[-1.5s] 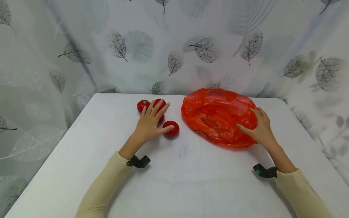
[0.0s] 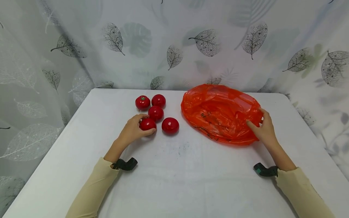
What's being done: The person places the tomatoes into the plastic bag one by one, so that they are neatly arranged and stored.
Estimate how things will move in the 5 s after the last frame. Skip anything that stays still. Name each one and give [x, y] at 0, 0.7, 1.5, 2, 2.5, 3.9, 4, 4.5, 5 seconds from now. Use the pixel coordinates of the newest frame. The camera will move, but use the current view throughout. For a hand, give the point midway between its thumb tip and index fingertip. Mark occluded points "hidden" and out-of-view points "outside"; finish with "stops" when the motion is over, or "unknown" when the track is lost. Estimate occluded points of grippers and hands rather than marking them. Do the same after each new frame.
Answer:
red tomato: [147, 125] [147, 124] [152, 120] [160, 116] [170, 111] [191, 102] [192, 102] [197, 100] [198, 97]
left hand: [153, 123] [153, 123] [157, 117] [165, 114] [175, 109] [195, 101] [197, 101] [202, 99] [203, 95]
right hand: [256, 115] [254, 116] [253, 116] [253, 117] [253, 118] [252, 119] stops

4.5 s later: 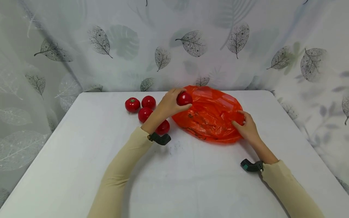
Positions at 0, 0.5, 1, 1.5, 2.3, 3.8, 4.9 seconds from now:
red tomato: [184, 99] [185, 96] [190, 97] [193, 99] [196, 98] stops
left hand: [190, 98] [191, 95] [195, 95] [198, 97] [201, 97] [199, 100] [204, 95]

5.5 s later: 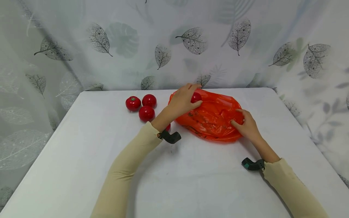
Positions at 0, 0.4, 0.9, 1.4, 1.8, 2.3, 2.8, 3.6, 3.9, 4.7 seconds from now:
red tomato: [165, 127] [165, 127] [165, 127] [165, 127] [165, 127] [163, 123] [164, 123] [174, 114] [179, 113] [186, 110]
left hand: [203, 94] [195, 98] [184, 103] [178, 112] [173, 116] [170, 123] [169, 125] [179, 114] [184, 112] [191, 110]

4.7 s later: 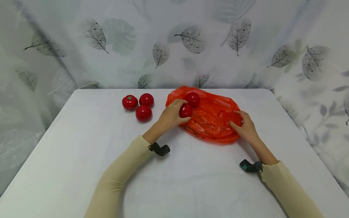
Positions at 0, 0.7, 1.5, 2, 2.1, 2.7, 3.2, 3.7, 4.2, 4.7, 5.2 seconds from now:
red tomato: [144, 113] [144, 113] [144, 113] [144, 113] [144, 113] [144, 113] [144, 114] [143, 114] [144, 115] [149, 113] [157, 111]
left hand: [190, 110] [190, 111] [185, 111] [172, 112] [169, 112] [154, 112] [149, 113] [148, 113] [149, 113] [153, 113] [162, 112]

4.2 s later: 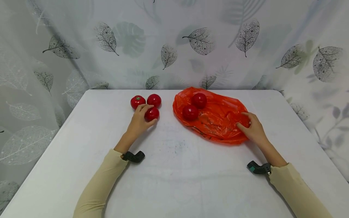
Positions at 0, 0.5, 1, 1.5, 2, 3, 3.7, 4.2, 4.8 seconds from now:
red tomato: [152, 114] [156, 113] [165, 111] [174, 110] [183, 106] [198, 103] [206, 104] [210, 104] [213, 105]
left hand: [156, 113] [161, 113] [169, 112] [178, 109] [188, 105] [204, 101] [212, 103] [215, 103] [218, 105]

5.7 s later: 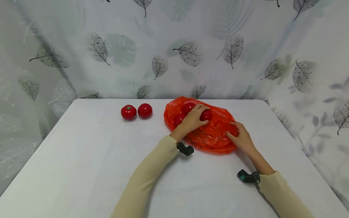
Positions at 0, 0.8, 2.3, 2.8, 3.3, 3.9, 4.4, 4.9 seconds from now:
left hand: [210, 116] [207, 115] [164, 103] [154, 105] [151, 107] [152, 110] [152, 110] [153, 107]

